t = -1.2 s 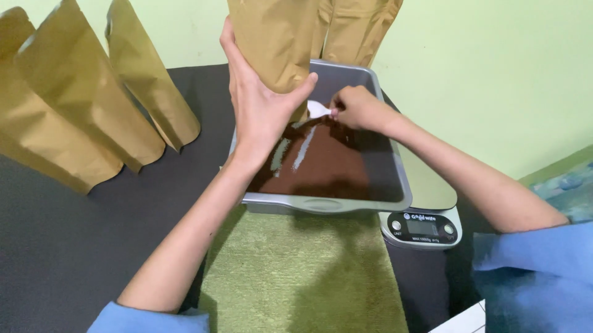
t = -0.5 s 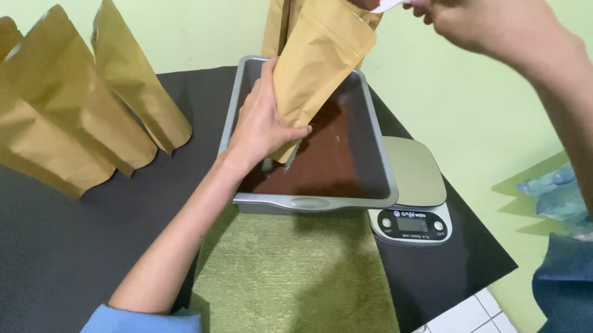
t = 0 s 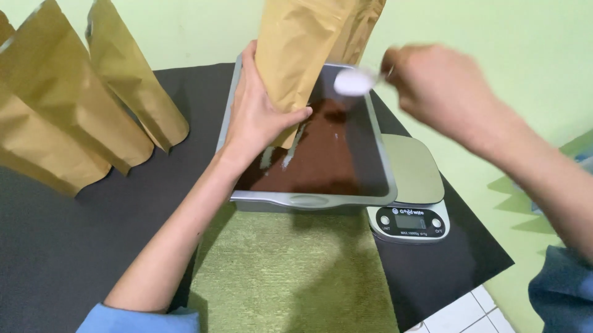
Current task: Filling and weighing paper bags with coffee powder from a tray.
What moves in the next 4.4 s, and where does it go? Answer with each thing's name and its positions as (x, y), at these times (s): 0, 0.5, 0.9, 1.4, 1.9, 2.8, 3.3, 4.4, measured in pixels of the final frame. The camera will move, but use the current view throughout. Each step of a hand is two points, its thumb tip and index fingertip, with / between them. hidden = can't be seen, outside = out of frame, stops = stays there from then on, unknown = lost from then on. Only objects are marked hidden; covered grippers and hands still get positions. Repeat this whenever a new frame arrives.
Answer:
open brown paper pouch: (298, 51) (333, 55) (418, 139) (388, 253) (551, 147) (455, 114) stops
white plastic spoon: (372, 80) (352, 165) stops
left hand: (312, 112)/(262, 42) (358, 118)/(287, 29) (412, 275)/(325, 142) (385, 305)/(341, 217) (369, 124)/(360, 89) (324, 148)/(308, 141) (321, 160)/(303, 153) (323, 162)/(305, 152)
right hand: (409, 81)/(393, 74) (356, 116)/(353, 103) (441, 213)/(433, 208) (411, 279)/(392, 252) (559, 191)/(559, 200) (534, 166)/(510, 171) (520, 168)/(501, 175) (488, 172)/(477, 166)

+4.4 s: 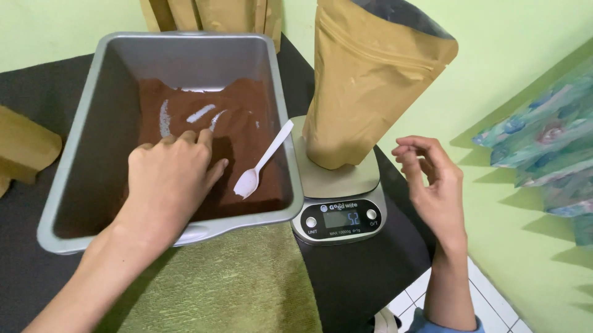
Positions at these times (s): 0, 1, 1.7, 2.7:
open brown paper pouch: (366, 85) (147, 41) (204, 78) (227, 87)
white plastic spoon: (264, 160) (264, 160) (352, 7) hidden
left hand: (224, 161)/(197, 154) (194, 137)/outside (168, 159)/(126, 71) (185, 164)/(149, 69)
right hand: (409, 152)/(400, 144) (155, 123)/(197, 133) (363, 7)/(376, 11) (216, 94)/(238, 91)

